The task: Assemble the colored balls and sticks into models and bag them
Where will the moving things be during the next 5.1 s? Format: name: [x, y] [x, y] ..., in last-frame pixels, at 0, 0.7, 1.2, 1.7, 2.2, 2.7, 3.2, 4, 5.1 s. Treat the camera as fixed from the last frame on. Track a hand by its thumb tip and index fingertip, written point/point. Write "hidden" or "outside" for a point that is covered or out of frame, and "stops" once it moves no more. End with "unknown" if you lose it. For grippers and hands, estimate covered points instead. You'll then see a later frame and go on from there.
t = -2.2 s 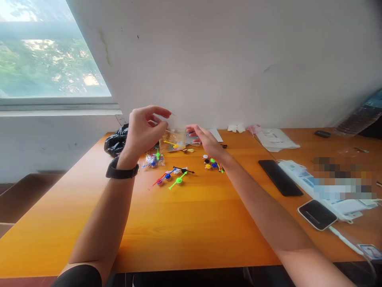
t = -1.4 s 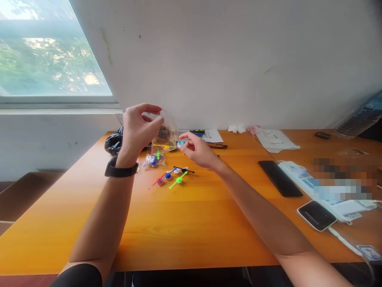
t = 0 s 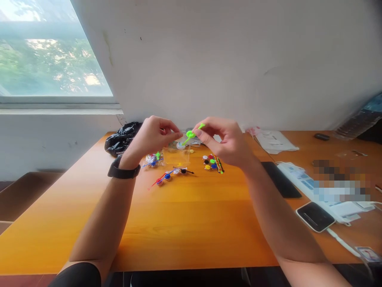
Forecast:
clear plastic bag with yellow model: [176, 152] [175, 152] [176, 151] [178, 151] [185, 150] [191, 137] [195, 145] [190, 135] [181, 138]
green ball-and-stick model: [190, 135] [178, 156] [185, 150] [180, 158] [185, 158] [190, 150] [189, 156] [184, 145] [169, 148]
left hand: [183, 135]/[179, 139] [184, 135]/[180, 142] [185, 135]/[180, 142] [189, 134]/[184, 140] [180, 112]/[181, 118] [191, 154]/[198, 146] [187, 156]/[193, 151] [181, 137]/[183, 140] [168, 142]/[169, 143]
right hand: [195, 132]/[196, 138] [183, 149]/[183, 155] [186, 148]/[186, 155] [180, 149]/[180, 153] [193, 134]/[200, 142] [204, 149]/[204, 144] [209, 159]/[204, 159] [206, 124]/[210, 127] [191, 175]/[192, 171]

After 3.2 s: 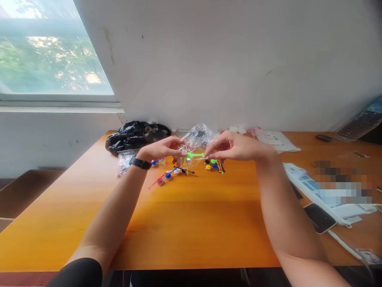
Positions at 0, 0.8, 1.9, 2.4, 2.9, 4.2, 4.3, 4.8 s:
clear plastic bag with yellow model: [196, 145] [191, 134] [183, 137] [184, 140] [184, 142] [184, 144] [184, 144] [182, 142]
green ball-and-stick model: [190, 155] [186, 144] [170, 148] [170, 150] [170, 150] [170, 152] [170, 153] [168, 150]
black ball-and-stick model: [184, 171] [184, 171] [189, 168] [194, 173] [189, 178] [188, 172] [187, 172] [189, 167]
white ball-and-stick model: [177, 171] [177, 171] [181, 169] [186, 170] [186, 170] [184, 169] [184, 169] [188, 164]
left hand: [189, 156]/[195, 150] [183, 137]/[184, 140] [169, 141]/[171, 143] stops
right hand: [210, 159]/[205, 159] [208, 124]/[212, 127] [192, 174]/[193, 170] [193, 173]/[189, 170] [194, 177]/[194, 173] [191, 176]/[192, 172] [190, 176]/[192, 173] [192, 167]/[192, 167]

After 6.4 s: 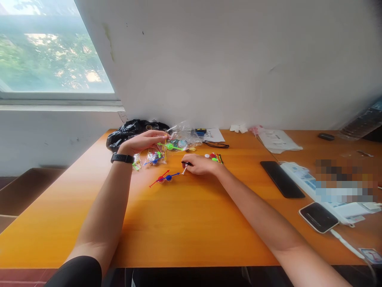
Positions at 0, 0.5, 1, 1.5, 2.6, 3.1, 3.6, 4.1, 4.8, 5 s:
clear plastic bag with yellow model: [183, 137] [183, 137] [183, 137] [182, 138] [184, 143] [186, 145] [187, 145] [187, 144] [191, 140] [191, 141]
green ball-and-stick model: [170, 146] [169, 146] [170, 147] [169, 147] [170, 152] [173, 154] [177, 153] [177, 150] stops
black ball-and-stick model: [189, 163] [192, 153] hidden hidden [208, 137] [211, 137] [209, 136] [210, 135] [220, 124] [214, 124]
white ball-and-stick model: [186, 166] [189, 162] [186, 157] [202, 138] [200, 142] [197, 145] [193, 146] stops
left hand: [169, 139]/[173, 140] [169, 139]/[172, 140] [169, 139]/[172, 140] [167, 140]/[171, 140] [170, 138]/[173, 142] [173, 140]/[176, 146] [178, 140]/[179, 147] [178, 139]/[182, 143] [174, 136]/[180, 139] [174, 138]/[181, 140]
right hand: [187, 167]/[185, 169] [188, 155]/[192, 160] [186, 164]/[190, 161] [196, 143]/[199, 136] [198, 142]/[201, 143] [200, 144]/[196, 143] [193, 142]/[192, 142] [192, 141]/[196, 140] [212, 123]/[213, 126] [209, 129]/[206, 131]

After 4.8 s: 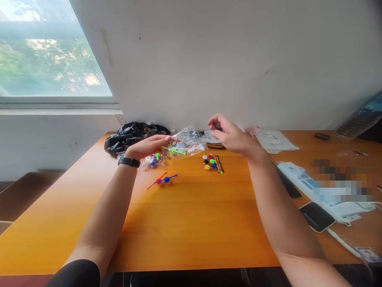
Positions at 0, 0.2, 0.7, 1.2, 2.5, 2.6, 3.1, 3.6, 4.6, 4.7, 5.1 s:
clear plastic bag with yellow model: [188, 142] [188, 143] [188, 144] [188, 143] [187, 145] [185, 147] [191, 159] [193, 159] [182, 157] [182, 157] [183, 161]
green ball-and-stick model: [173, 150] [173, 150] [173, 151] [174, 149] [180, 152] [181, 155] [186, 169] [189, 171] [184, 162] stops
black ball-and-stick model: [215, 126] [209, 126] [209, 140] [200, 135] [184, 146] [183, 149] [187, 163] [189, 167] [178, 163] stops
white ball-and-stick model: [192, 148] [192, 149] [191, 151] [191, 148] hidden hidden hidden hidden [185, 160] stops
red ball-and-stick model: [158, 182] [158, 182] [158, 182] [158, 182] [158, 182] [158, 182] [158, 182] [158, 182] [157, 194] [158, 193] [179, 158]
blue ball-and-stick model: [167, 180] [167, 180] [167, 180] [167, 180] [167, 180] [167, 180] [167, 180] [167, 180] [177, 174] [178, 173] [184, 169]
left hand: [171, 138]/[177, 141] [171, 140]/[178, 142] [173, 141]/[179, 144] [172, 139]/[180, 142] [178, 138]/[185, 140] [180, 142]/[188, 143] [192, 163]/[192, 168] [192, 164]/[198, 163] [179, 145]/[185, 148] [177, 146]/[185, 148] [176, 151]/[184, 150]
right hand: [207, 125]/[208, 128] [205, 130]/[202, 133] [208, 147]/[205, 138] [204, 135]/[202, 133] [195, 141]/[192, 138] [194, 144]/[187, 138] [205, 144]/[193, 138] [204, 145]/[194, 141] [166, 188]/[162, 194] [166, 192]/[165, 197] [180, 158]/[181, 156]

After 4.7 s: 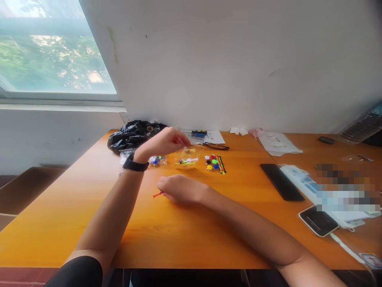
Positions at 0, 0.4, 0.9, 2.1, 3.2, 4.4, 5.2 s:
red ball-and-stick model: [161, 192] [184, 157] [193, 136] [189, 151] [189, 156] [186, 161] [187, 154]
blue ball-and-stick model: [183, 172] [189, 168] [193, 142] [194, 145] [191, 152] [186, 156] [185, 147]
left hand: [181, 146]/[188, 148] [180, 150]/[187, 150] [180, 150]/[189, 146] [184, 150]/[191, 149] [179, 146]/[188, 145] [190, 168]/[194, 160] [186, 148]/[191, 140]
right hand: [168, 191]/[168, 196] [185, 157]/[186, 156] [196, 137]/[196, 138] [195, 138]/[194, 140] [195, 148]/[195, 153] [194, 149]/[197, 152] [193, 146]/[195, 149]

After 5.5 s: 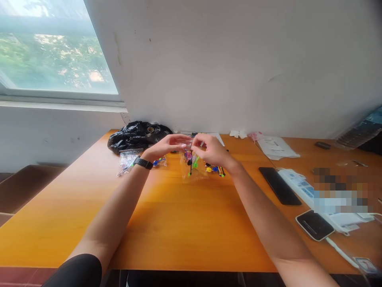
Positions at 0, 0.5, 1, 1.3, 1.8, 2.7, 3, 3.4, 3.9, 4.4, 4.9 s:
clear plastic bag with yellow model: [192, 162] [195, 187] [193, 180] [194, 182] [191, 177] [195, 185] [194, 190] [193, 207] [191, 203] [193, 198] [191, 200]
green ball-and-stick model: [195, 164] [197, 193] hidden hidden hidden [197, 190] [194, 193] [192, 211] stops
black ball-and-stick model: [190, 163] [190, 199] hidden hidden hidden [189, 192] [187, 196] [184, 206] [182, 205] stops
red ball-and-stick model: [188, 156] [195, 181] [196, 179] [196, 179] [192, 178] [196, 185] [194, 186] [192, 203] [189, 204] [194, 197] [192, 200]
blue ball-and-stick model: [187, 151] [188, 183] [185, 176] [188, 183] [182, 178] [192, 182] [190, 182] [188, 198] [187, 199] [188, 195] [186, 197]
left hand: [188, 148]/[193, 140] [197, 189]/[197, 182] [195, 186]/[192, 176] [196, 188]/[194, 176] [194, 186]/[192, 177] [194, 187]/[192, 176] [195, 186]/[193, 180] [196, 182]/[190, 187] [191, 177]/[188, 174] [186, 175]/[186, 175] [191, 177]/[188, 172]
right hand: [194, 150]/[195, 153] [206, 171]/[205, 171] [196, 182]/[198, 166] [194, 184]/[195, 171] [192, 186]/[192, 181] [197, 182]/[198, 170] [200, 178]/[200, 171] [202, 176]/[201, 168] [200, 179]/[199, 175] [206, 174]/[203, 175] [201, 177]/[201, 172]

